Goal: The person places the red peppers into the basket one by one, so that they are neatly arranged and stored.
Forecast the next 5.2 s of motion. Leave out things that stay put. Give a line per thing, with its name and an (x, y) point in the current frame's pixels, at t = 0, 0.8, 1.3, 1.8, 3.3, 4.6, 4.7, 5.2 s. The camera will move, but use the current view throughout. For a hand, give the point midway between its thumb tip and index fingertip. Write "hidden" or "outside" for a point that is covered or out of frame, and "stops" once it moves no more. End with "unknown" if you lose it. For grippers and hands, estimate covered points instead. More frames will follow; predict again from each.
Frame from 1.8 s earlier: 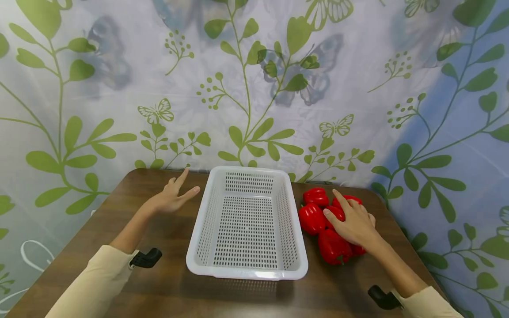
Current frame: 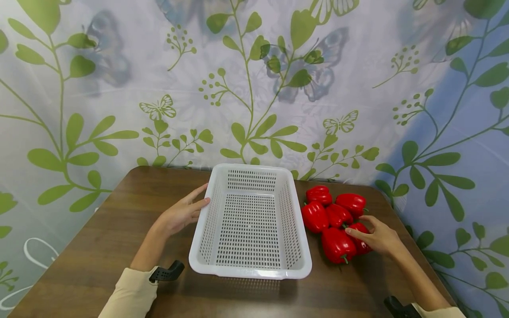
red bell pepper: (359, 238) (359, 239) (361, 238) (361, 220) (278, 173) (232, 180) (232, 182) (233, 190)
right hand: (359, 224) (359, 226) (364, 226) (365, 212) (284, 165) (238, 175) (238, 177) (238, 185)

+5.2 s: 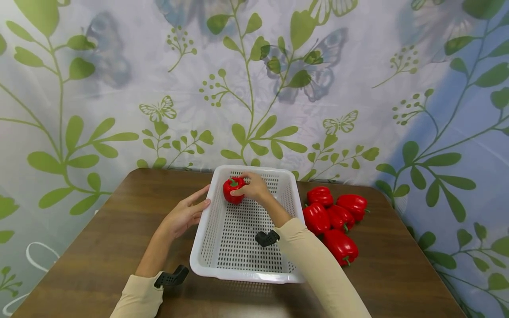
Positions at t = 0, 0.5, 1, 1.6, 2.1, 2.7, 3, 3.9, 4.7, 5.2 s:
right hand: (238, 185) (240, 189) (241, 188) (243, 172) (261, 166) (299, 180) (314, 193) (338, 232) (343, 245) (347, 241)

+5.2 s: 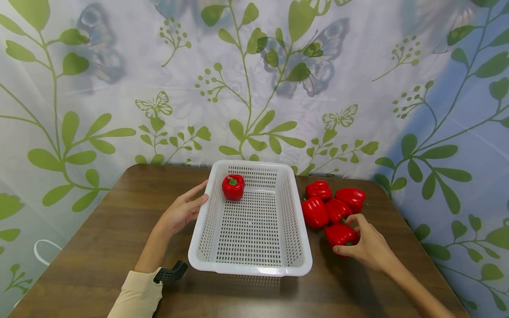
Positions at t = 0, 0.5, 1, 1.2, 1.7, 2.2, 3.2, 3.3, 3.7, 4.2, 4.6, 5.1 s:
red bell pepper: (341, 236) (340, 218) (324, 200) (318, 193) (301, 182) (289, 174) (272, 176) (272, 176) (271, 179) (268, 182) stops
right hand: (345, 237) (344, 219) (332, 200) (326, 193) (306, 177) (297, 168) (275, 170) (275, 171) (275, 174) (270, 179) stops

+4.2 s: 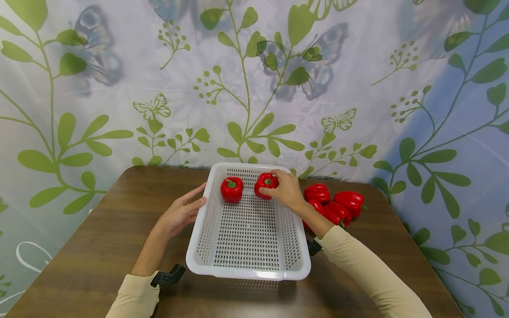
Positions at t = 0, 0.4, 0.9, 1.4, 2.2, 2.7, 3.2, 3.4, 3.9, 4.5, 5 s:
right hand: (269, 182) (269, 183) (269, 185) (269, 185) (268, 185) (268, 186) (269, 182) (273, 179) (298, 173) (338, 174) (362, 185)

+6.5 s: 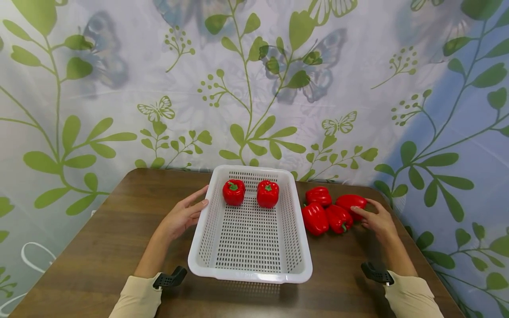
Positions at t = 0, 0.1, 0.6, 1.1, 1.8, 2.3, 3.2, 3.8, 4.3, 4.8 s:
red bell pepper: (352, 206) (351, 206) (353, 206) (359, 199) (344, 186) (326, 178) (282, 176) (251, 192) (235, 198) (229, 204)
right hand: (365, 203) (365, 203) (367, 201) (371, 196) (353, 183) (333, 175) (287, 176) (255, 189) (239, 197) (232, 204)

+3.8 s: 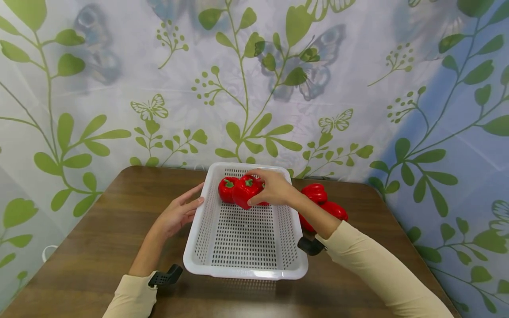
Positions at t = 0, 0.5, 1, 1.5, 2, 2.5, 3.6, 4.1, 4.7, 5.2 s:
red bell pepper: (247, 191) (231, 197) (225, 203) (225, 206) stops
right hand: (250, 188) (235, 195) (228, 202) (229, 204) (229, 205) (230, 204) (259, 189) (287, 186) (318, 191) (332, 203)

